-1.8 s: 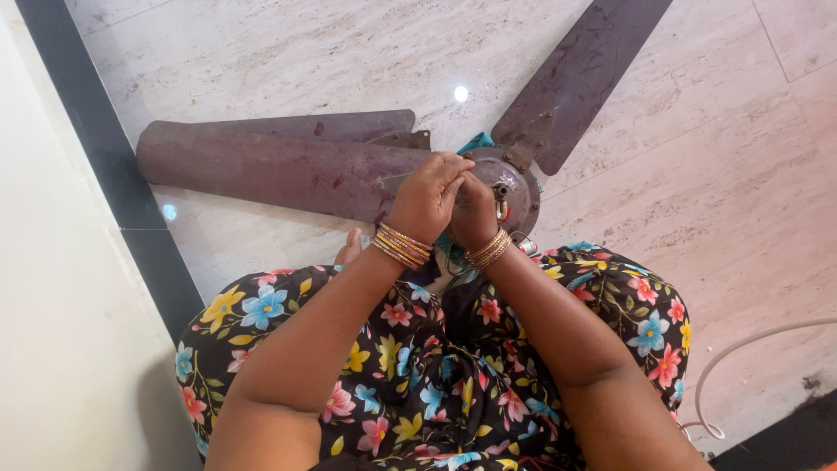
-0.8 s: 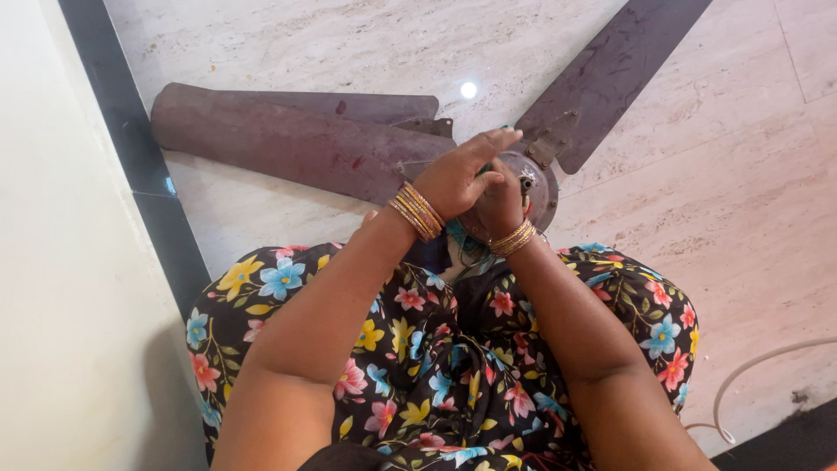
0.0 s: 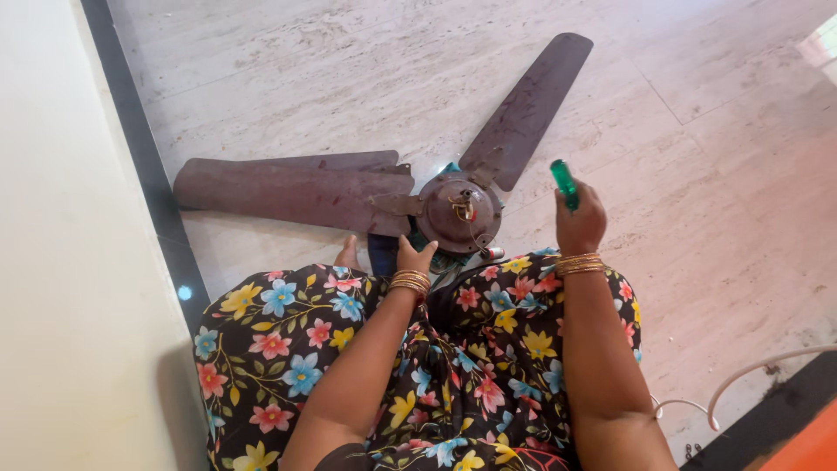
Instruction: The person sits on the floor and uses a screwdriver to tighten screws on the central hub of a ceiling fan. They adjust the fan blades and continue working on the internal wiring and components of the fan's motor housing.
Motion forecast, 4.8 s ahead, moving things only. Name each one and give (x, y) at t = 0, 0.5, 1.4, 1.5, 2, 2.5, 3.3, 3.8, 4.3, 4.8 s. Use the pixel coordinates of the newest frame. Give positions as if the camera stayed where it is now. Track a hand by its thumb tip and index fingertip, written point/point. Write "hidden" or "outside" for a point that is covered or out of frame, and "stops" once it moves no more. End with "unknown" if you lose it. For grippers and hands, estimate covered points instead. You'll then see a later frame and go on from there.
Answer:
green-handled screwdriver: (566, 187) (499, 200) (504, 204) (502, 201) (513, 195) (510, 187) (509, 185) (515, 188) (518, 183) (516, 198)
brown ceiling fan motor with two blades: (460, 213) (464, 208) (455, 207) (452, 207) (440, 217) (446, 210) stops
dark blue checked cloth: (383, 254) (383, 254) (383, 254) (383, 254) (350, 210) (369, 204) (372, 270) (371, 265) (372, 257) (360, 251)
left hand: (436, 242)/(401, 233) (415, 213)/(405, 220) (430, 189)/(404, 188) (452, 205)/(416, 198) (375, 224)/(375, 225) (380, 230)/(379, 223) (381, 281)/(381, 280) (378, 274)/(379, 272) (368, 266)/(369, 262) (364, 258)/(365, 254)
right hand: (557, 190)/(568, 183) (507, 215)/(508, 194) (507, 215)/(508, 193) (506, 215)/(506, 192) (512, 211)/(520, 194) (507, 204)/(513, 193) (522, 197)/(514, 174) (524, 199)/(518, 177) (531, 193)/(521, 182) (532, 210)/(530, 204)

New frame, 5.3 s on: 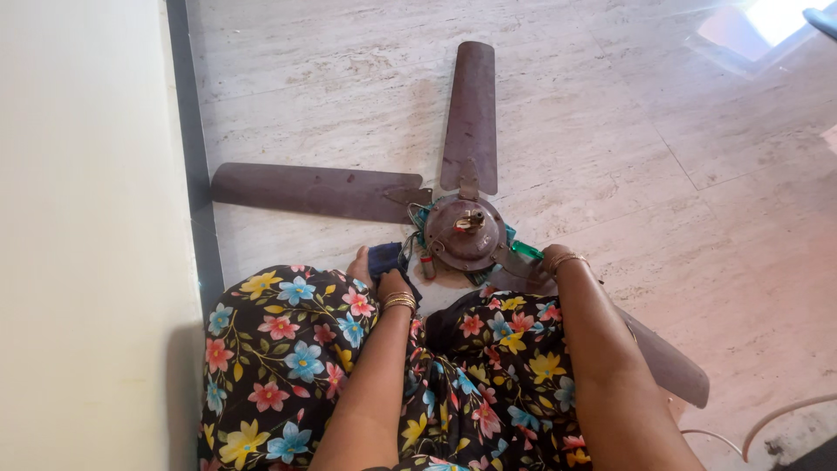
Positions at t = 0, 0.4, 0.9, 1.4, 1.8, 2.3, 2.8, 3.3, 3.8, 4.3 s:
green-handled screwdriver: (528, 251) (544, 256) hidden hidden hidden (662, 298) (541, 234) (524, 253) stops
brown ceiling fan motor with two blades: (464, 232) (466, 233) (466, 230) (471, 234) (466, 235) (466, 247) (466, 247) (474, 249) (477, 243) (484, 236)
dark blue checked cloth: (387, 262) (382, 267) (385, 262) (392, 268) (386, 263) (401, 280) stops
small red and white capacitor: (428, 267) (428, 267) (428, 267) (428, 267) (428, 267) (419, 263) (456, 273) (493, 284) (486, 281) (486, 281)
left hand: (394, 272)/(397, 274) (396, 279)/(398, 280) (405, 278)/(400, 274) (418, 282)/(412, 281) (425, 271)/(406, 257) (431, 274)/(419, 263) (492, 274)/(487, 247) (485, 289)/(447, 252) (490, 285)/(458, 241) (491, 273)/(470, 230)
right hand: (539, 271)/(541, 267) (556, 279)/(544, 269) (581, 313)/(573, 309) (568, 373)/(561, 364) (596, 385)/(593, 373) (650, 300)/(662, 290) (536, 242)/(541, 225) (525, 262)/(522, 242) (523, 263)/(516, 241) (523, 265)/(516, 245)

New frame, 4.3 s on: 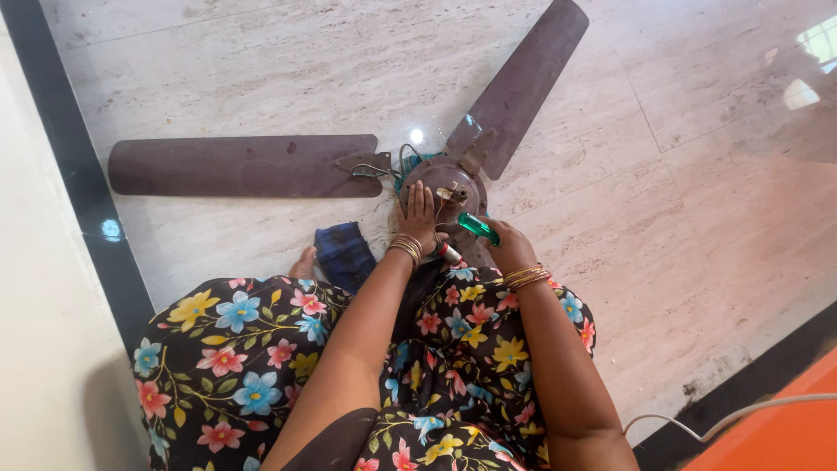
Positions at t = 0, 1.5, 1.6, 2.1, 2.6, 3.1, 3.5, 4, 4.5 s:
green-handled screwdriver: (480, 229) (485, 236) (485, 236) (486, 235) (485, 239) (487, 240) (485, 235) (483, 232) (468, 241)
single brown fan blade: (246, 166) (242, 177) (242, 175) (150, 161) (238, 195) (244, 190) (260, 196) (264, 195) (268, 192)
left hand: (447, 236)/(425, 186) (296, 173)/(301, 186) (297, 173)/(300, 184) (277, 183)/(277, 185) (307, 207)/(309, 208) (306, 208)/(302, 208) (313, 208)/(310, 210) (316, 217)/(313, 225) (317, 219)/(318, 227)
right hand: (483, 241)/(478, 217) (487, 250)/(486, 226) (487, 250)/(487, 227) (486, 248)/(487, 225) (487, 253)/(489, 231) (491, 253)/(491, 229) (489, 248)/(488, 225) (485, 245)/(485, 221) (478, 245)/(470, 226)

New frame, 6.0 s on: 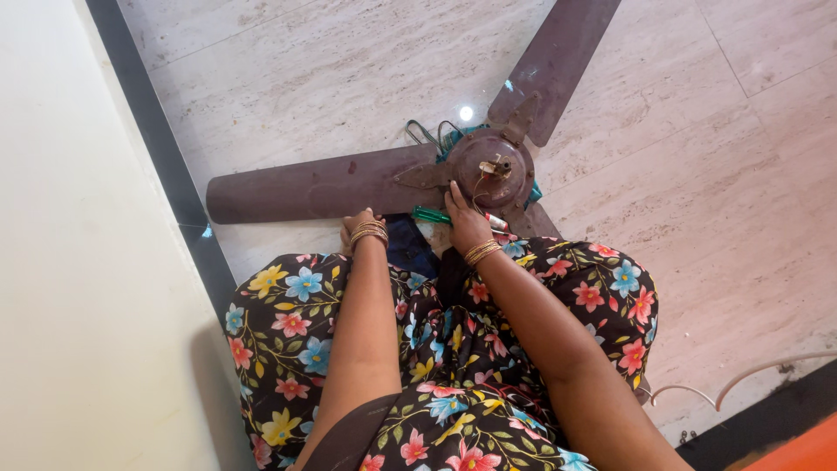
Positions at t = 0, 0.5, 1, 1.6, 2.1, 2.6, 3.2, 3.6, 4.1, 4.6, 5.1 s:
green-handled screwdriver: (433, 216) (433, 217) (432, 218) (429, 211) (430, 212) (429, 214) (437, 200) (509, 175) (504, 176) (497, 175) (486, 173)
left hand: (367, 209)/(360, 217) (352, 205)/(377, 201) (360, 198)/(376, 196) (402, 226)/(391, 228) (399, 234)/(400, 236) (404, 234)/(406, 233) (420, 216)/(414, 218) (427, 183)/(426, 181) (441, 174)/(439, 170) stops
right hand: (456, 227)/(447, 192) (457, 226)/(445, 195) (458, 227)/(443, 199) (454, 218)/(442, 195) (454, 219)/(442, 194) (453, 220)/(441, 195) (449, 211)/(446, 184) (488, 188)/(492, 171) (481, 189)/(485, 174) (476, 189)/(479, 174) (470, 184)/(472, 175)

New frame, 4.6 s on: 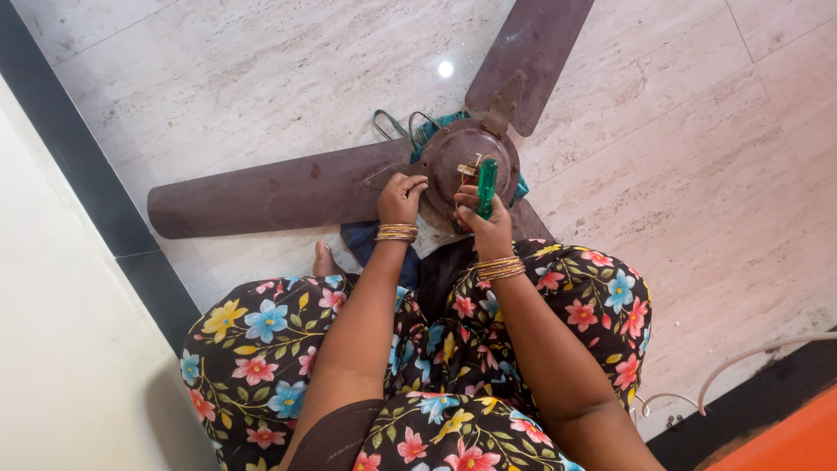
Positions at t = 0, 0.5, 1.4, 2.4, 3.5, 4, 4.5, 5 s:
green-handled screwdriver: (487, 191) (474, 193) (484, 171) (473, 184) (454, 184) (450, 185) (448, 186) (450, 192)
right hand: (463, 207)/(466, 190) (456, 206)/(459, 193) (461, 177)/(466, 167) (453, 190)/(459, 178) (445, 196)/(450, 161) (441, 196)/(449, 160) (447, 199)/(445, 164) (442, 209)/(444, 169)

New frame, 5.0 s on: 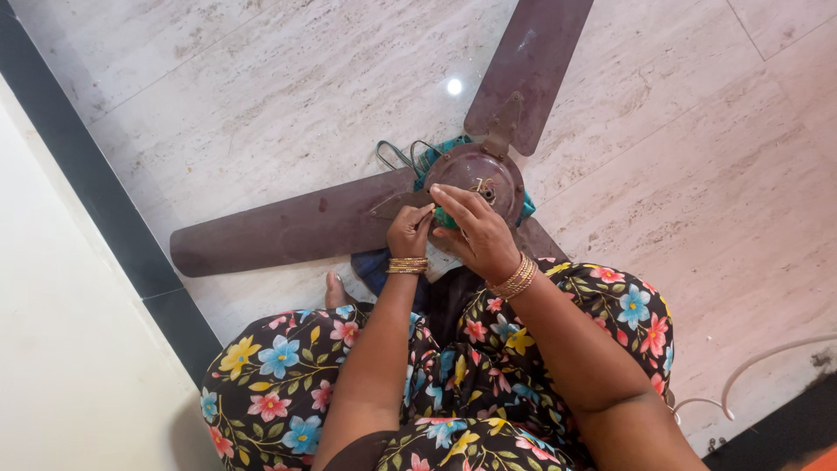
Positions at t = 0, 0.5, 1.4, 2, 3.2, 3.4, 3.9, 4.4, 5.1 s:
green-handled screwdriver: (443, 217) (441, 212) (447, 211) (458, 212) (458, 202) (456, 201) (450, 202) (449, 204) (456, 200)
left hand: (431, 213)/(431, 204) (431, 214)/(431, 205) (443, 213)/(444, 192) (457, 220)/(451, 197) (458, 214)/(459, 185) stops
right hand: (437, 233)/(435, 196) (443, 226)/(433, 193) (451, 219)/(440, 197) (453, 224)/(447, 199) (449, 210)/(456, 188) (449, 221)/(455, 184) (459, 216)/(451, 187) (445, 214)/(446, 189) (455, 212)/(446, 186)

